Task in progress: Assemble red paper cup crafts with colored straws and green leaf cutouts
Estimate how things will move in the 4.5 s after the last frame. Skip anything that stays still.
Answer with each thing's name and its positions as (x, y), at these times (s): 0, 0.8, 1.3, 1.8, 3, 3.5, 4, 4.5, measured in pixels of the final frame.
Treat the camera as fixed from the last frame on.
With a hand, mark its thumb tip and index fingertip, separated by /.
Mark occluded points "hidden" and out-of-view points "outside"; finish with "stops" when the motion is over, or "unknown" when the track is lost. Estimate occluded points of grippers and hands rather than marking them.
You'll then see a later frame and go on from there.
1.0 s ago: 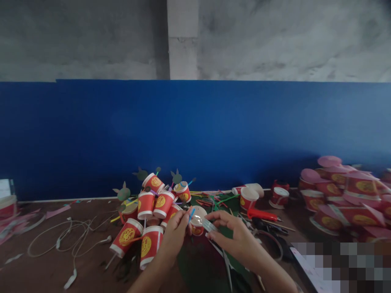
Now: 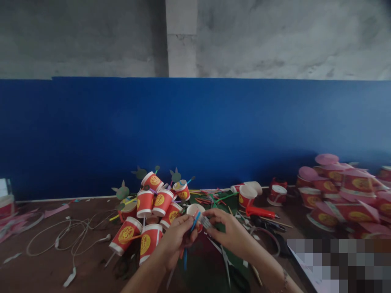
small clear tape roll: (206, 222) (205, 232) (205, 224) (201, 216) (199, 227) (196, 233) (196, 232) (194, 227)
bundle of colored straws: (194, 225) (210, 248) (213, 258) (202, 239) (194, 221) (194, 224) (194, 224) (190, 218)
black-handled scissors: (226, 260) (226, 260) (226, 260) (226, 260) (226, 260) (226, 260) (226, 260) (228, 249)
left hand: (198, 216)/(198, 227) (212, 240)/(206, 258) (217, 253)/(214, 269) (205, 234)/(199, 252) (195, 215)/(195, 222) (195, 221)/(194, 226) (195, 222)/(196, 224) (193, 216)/(192, 218)
right hand: (209, 230)/(202, 217) (205, 232)/(197, 225) (205, 219)/(201, 213) (201, 223)/(198, 205) (206, 231)/(197, 219) (232, 250)/(221, 237) (228, 245)/(223, 242) (234, 245)/(224, 246)

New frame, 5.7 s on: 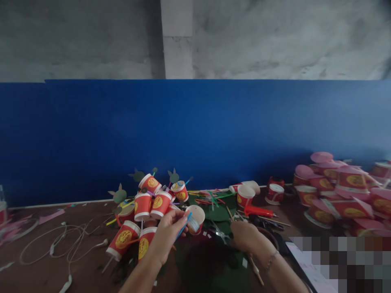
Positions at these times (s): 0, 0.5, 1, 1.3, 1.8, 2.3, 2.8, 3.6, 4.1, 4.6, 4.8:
small clear tape roll: (193, 225) (201, 231) (208, 240) (203, 230) (197, 230) (199, 220) (195, 224) (194, 232) (194, 237) (190, 236) (190, 238)
bundle of colored straws: (184, 225) (190, 229) (194, 236) (204, 253) (180, 246) (160, 241) (188, 219) (188, 221) (190, 225) stops
black-handled scissors: (223, 237) (226, 254) (226, 254) (226, 254) (226, 254) hidden hidden hidden (222, 236) (228, 236) (232, 237)
left hand: (191, 215)/(188, 217) (196, 220)/(193, 222) (199, 228)/(196, 230) (209, 251)/(202, 234) (208, 246)/(205, 246) (191, 231)/(198, 231) (190, 218)/(192, 220) (190, 213)/(188, 224) (191, 227)/(193, 225) (187, 227)/(189, 226) (186, 226)/(189, 225)
right hand: (236, 241)/(231, 240) (202, 225)/(194, 216) (209, 239)/(204, 241) (206, 228)/(197, 223) (202, 224)/(199, 221) (194, 229)/(191, 224) (194, 229)/(196, 243) (198, 238)/(197, 245) (234, 252)/(224, 239) (241, 247)/(229, 239) (244, 246)/(232, 236)

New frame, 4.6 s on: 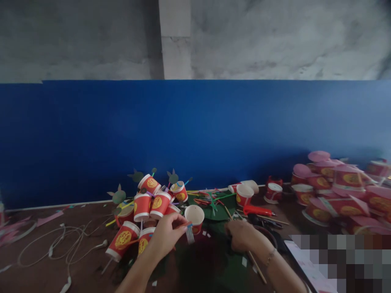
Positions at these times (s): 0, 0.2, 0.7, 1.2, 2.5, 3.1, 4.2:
small clear tape roll: (190, 236) (190, 238) (191, 242) (194, 248) (202, 238) stops
bundle of colored straws: (188, 225) (188, 226) (190, 231) (194, 236) (184, 243) (187, 242) (205, 241)
black-handled scissors: (227, 235) (232, 236) (221, 239) (219, 243) (228, 225) (215, 232) (220, 243)
left hand: (187, 227)/(189, 226) (185, 226)/(189, 225) (187, 229)/(190, 228) (190, 234)/(194, 232) (186, 215)/(183, 215) (195, 221)/(189, 219) (209, 240)/(210, 229)
right hand: (240, 246)/(229, 239) (244, 246)/(232, 235) (226, 247)/(213, 235) (223, 256)/(214, 246) (228, 231)/(229, 229) (217, 229)/(215, 233) (206, 207)/(208, 216)

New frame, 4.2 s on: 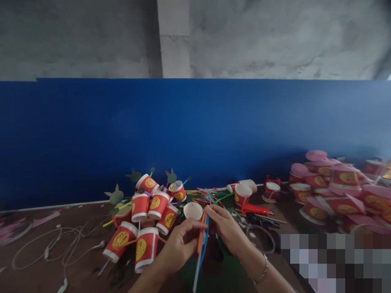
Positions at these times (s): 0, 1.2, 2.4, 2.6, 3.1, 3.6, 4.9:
red paper cup: (193, 213) (193, 213) (195, 223) (195, 225) (199, 228) hidden (203, 233)
bundle of colored straws: (202, 240) (204, 229) (210, 260) (227, 226) (211, 215) (208, 220) hidden
left hand: (206, 239)/(207, 229) (201, 239)/(198, 237) unknown
right hand: (204, 207)/(205, 216) (203, 221)/(200, 227) (204, 244)/(200, 246) (232, 203)/(225, 206) (217, 213)/(214, 212) (213, 221)/(207, 221) (215, 229)/(213, 235)

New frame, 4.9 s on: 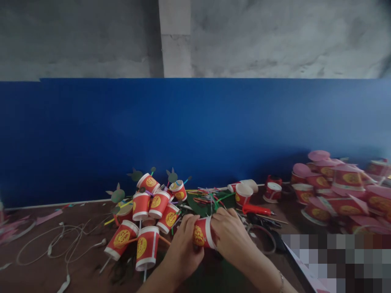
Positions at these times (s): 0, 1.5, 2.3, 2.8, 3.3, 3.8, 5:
red paper cup: (203, 233) (202, 235) (201, 236) (202, 241) (203, 243) stops
left hand: (194, 246)/(200, 217) (202, 249)/(206, 224) (203, 253)/(207, 227) (208, 260)/(208, 235) (206, 261)/(207, 239) (210, 264)/(207, 244) (208, 263)/(207, 243)
right hand: (216, 228)/(213, 235) (211, 232)/(211, 242) (211, 234)/(211, 248) (210, 238)/(213, 250) (209, 244)/(216, 254) (211, 242)/(218, 251) (210, 241)/(205, 249)

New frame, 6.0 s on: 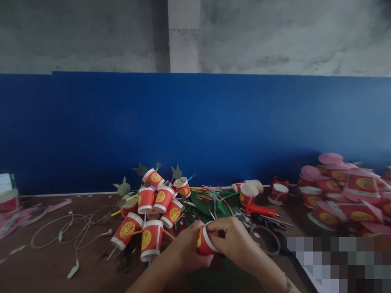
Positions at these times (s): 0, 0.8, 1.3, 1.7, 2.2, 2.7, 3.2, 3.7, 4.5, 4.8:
red paper cup: (206, 240) (204, 229) (203, 228) (202, 227) (204, 229) (205, 232) (205, 234) (205, 233) (199, 222) (200, 225)
left hand: (209, 258)/(209, 238) (203, 242)/(203, 228) (200, 241)/(200, 226) (200, 236)/(199, 223) (205, 240)/(205, 226) unknown
right hand: (214, 237)/(217, 247) (212, 229)/(217, 241) (207, 232)/(207, 239) (210, 231)/(206, 236) (211, 230)/(205, 227) (215, 232)/(211, 241) (211, 233)/(214, 246) (213, 237)/(207, 242) (202, 229)/(209, 237) (200, 229)/(200, 234)

